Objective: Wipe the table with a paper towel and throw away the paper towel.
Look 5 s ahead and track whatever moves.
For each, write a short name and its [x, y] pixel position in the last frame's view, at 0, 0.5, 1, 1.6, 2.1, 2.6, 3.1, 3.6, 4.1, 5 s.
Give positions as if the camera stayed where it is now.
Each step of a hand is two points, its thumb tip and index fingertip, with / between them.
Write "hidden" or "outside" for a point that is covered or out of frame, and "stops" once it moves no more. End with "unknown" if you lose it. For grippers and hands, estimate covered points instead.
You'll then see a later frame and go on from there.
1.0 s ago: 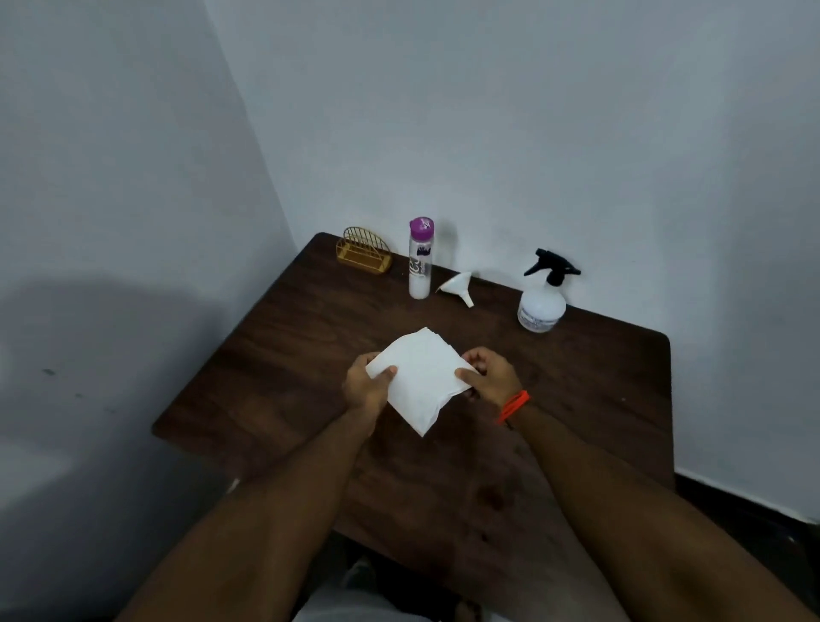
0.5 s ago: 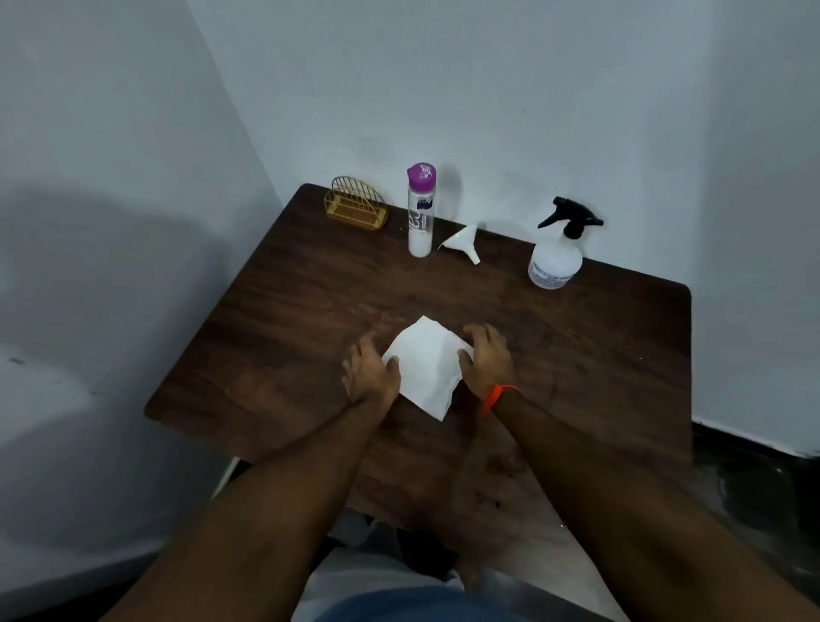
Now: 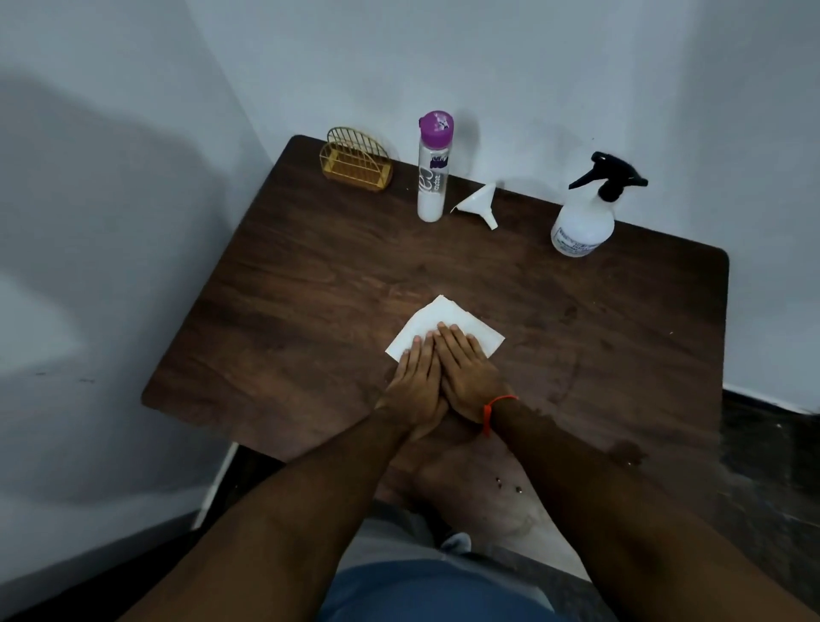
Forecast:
white paper towel: [443, 331] [436, 321] [427, 326] [433, 326] [419, 336] [427, 354] [523, 319] [466, 306] [426, 348] [506, 300]
left hand: [446, 390]/[432, 352] [429, 376]/[416, 336] [423, 393]/[400, 352] [402, 374]/[389, 328] [389, 365]/[372, 327] [399, 364]/[384, 329] [424, 369]/[410, 336] [411, 368]/[396, 337] [402, 367]/[398, 343] [423, 355]/[421, 337]
right hand: [442, 371]/[438, 339] [425, 359]/[426, 326] [412, 372]/[411, 336] [397, 343]/[419, 305] [394, 359]/[395, 323] [402, 392]/[391, 365] [503, 335]/[509, 304] [428, 323]/[449, 293] [394, 395]/[393, 364] [504, 305]/[524, 282]

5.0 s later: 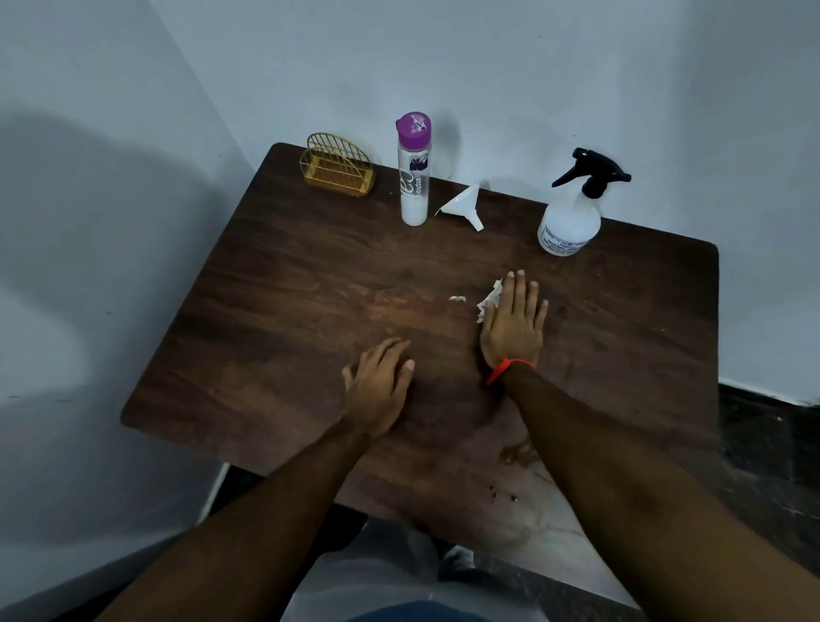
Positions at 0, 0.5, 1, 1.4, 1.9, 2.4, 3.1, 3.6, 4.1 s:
white paper towel: [493, 301] [503, 287] [393, 328] [398, 366] [400, 369] [396, 384] [527, 380] [722, 394] outside
left hand: [408, 361]/[407, 342] [382, 355]/[383, 340] [375, 345]/[381, 333] [371, 347]/[376, 336] [354, 365]/[359, 354] [341, 368]/[346, 361] [411, 366]/[417, 357] [565, 373]/[568, 372] [694, 396]/[706, 386]
right hand: [491, 306]/[511, 282] [472, 303]/[498, 283] [377, 363]/[381, 332] [399, 383]/[391, 370] [416, 379]/[417, 352] [381, 402]/[382, 373] [530, 382]/[514, 364] [729, 395]/[732, 380] outside

